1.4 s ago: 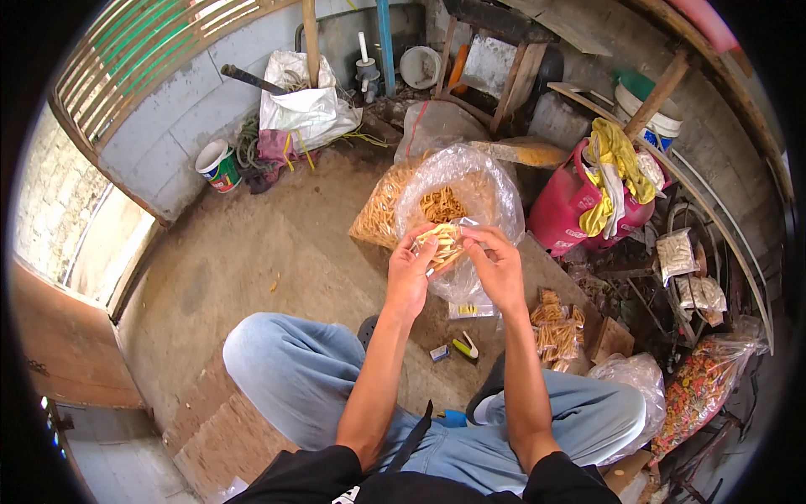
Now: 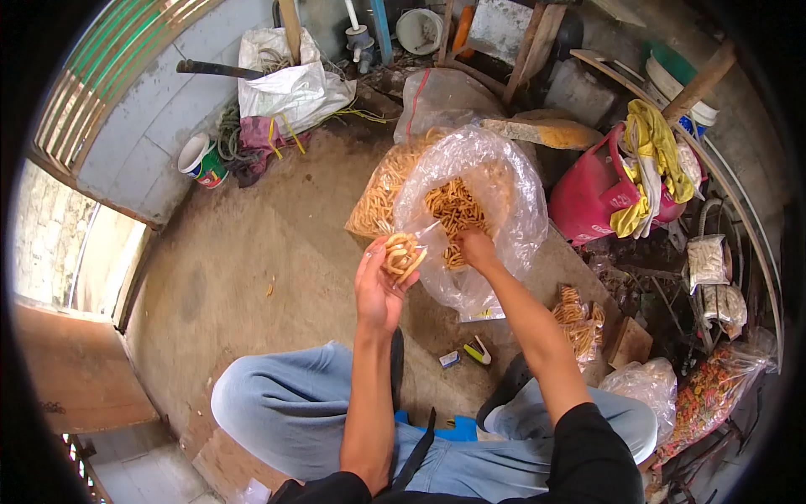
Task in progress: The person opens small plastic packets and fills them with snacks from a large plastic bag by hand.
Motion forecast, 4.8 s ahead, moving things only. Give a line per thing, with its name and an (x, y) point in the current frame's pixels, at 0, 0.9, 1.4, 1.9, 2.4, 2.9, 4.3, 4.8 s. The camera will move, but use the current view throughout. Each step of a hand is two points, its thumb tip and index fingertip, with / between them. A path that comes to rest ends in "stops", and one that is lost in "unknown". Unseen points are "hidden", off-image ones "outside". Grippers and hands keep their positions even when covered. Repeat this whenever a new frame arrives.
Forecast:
small clear plastic snack packet: (404, 253) (404, 256) (404, 254) (405, 253) (405, 253) (410, 254) (440, 287) (450, 297)
few yellow snack sticks: hidden hidden hidden hidden (464, 230) (454, 253) (507, 285) (487, 289)
left hand: (379, 249)/(391, 236) (378, 249)/(388, 238) (377, 249)/(386, 237) (380, 249)/(388, 236) (380, 247)/(391, 235) (384, 249)/(394, 236) (397, 270)/(423, 261) (410, 275)/(439, 266)
right hand: (459, 243)/(460, 237) (462, 242)/(458, 229) (459, 247)/(460, 227) (467, 227)/(462, 219) (464, 233)/(464, 231) (460, 254)/(459, 252) (530, 292)/(523, 287) (494, 293)/(487, 279)

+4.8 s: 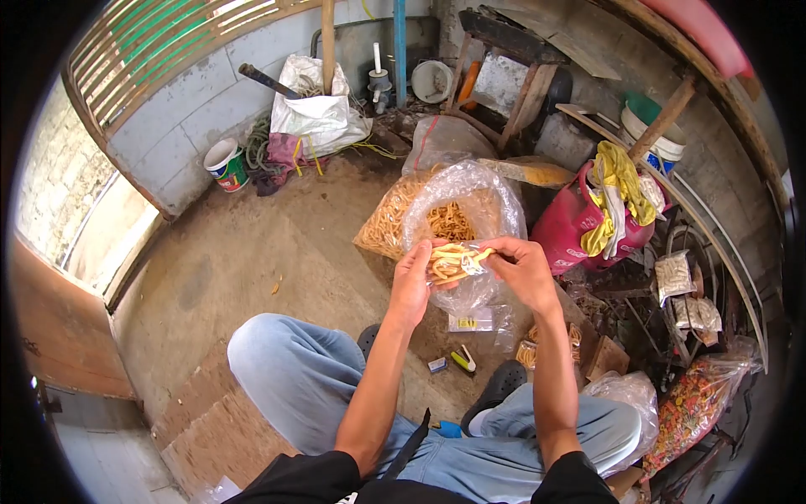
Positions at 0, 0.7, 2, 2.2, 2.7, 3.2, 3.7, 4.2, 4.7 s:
small clear plastic snack packet: (452, 262) (451, 259) (450, 263) (450, 261) (450, 263) (446, 257) (451, 252) (480, 261) (511, 237)
left hand: (425, 243)/(445, 242) (455, 261)/(449, 243) (434, 248)/(442, 242) (433, 247)/(442, 241) (437, 249)/(447, 240) (427, 244)/(436, 235) (427, 243)/(437, 226) (473, 242)/(474, 236) (513, 213)/(509, 210)
right hand: (484, 258)/(479, 248) (474, 253)/(478, 243) (501, 252)/(499, 247) (499, 249)/(496, 243) (474, 260)/(474, 252) (466, 264)/(465, 246) (475, 247)/(472, 240) (497, 241)/(500, 222) (534, 216)/(532, 210)

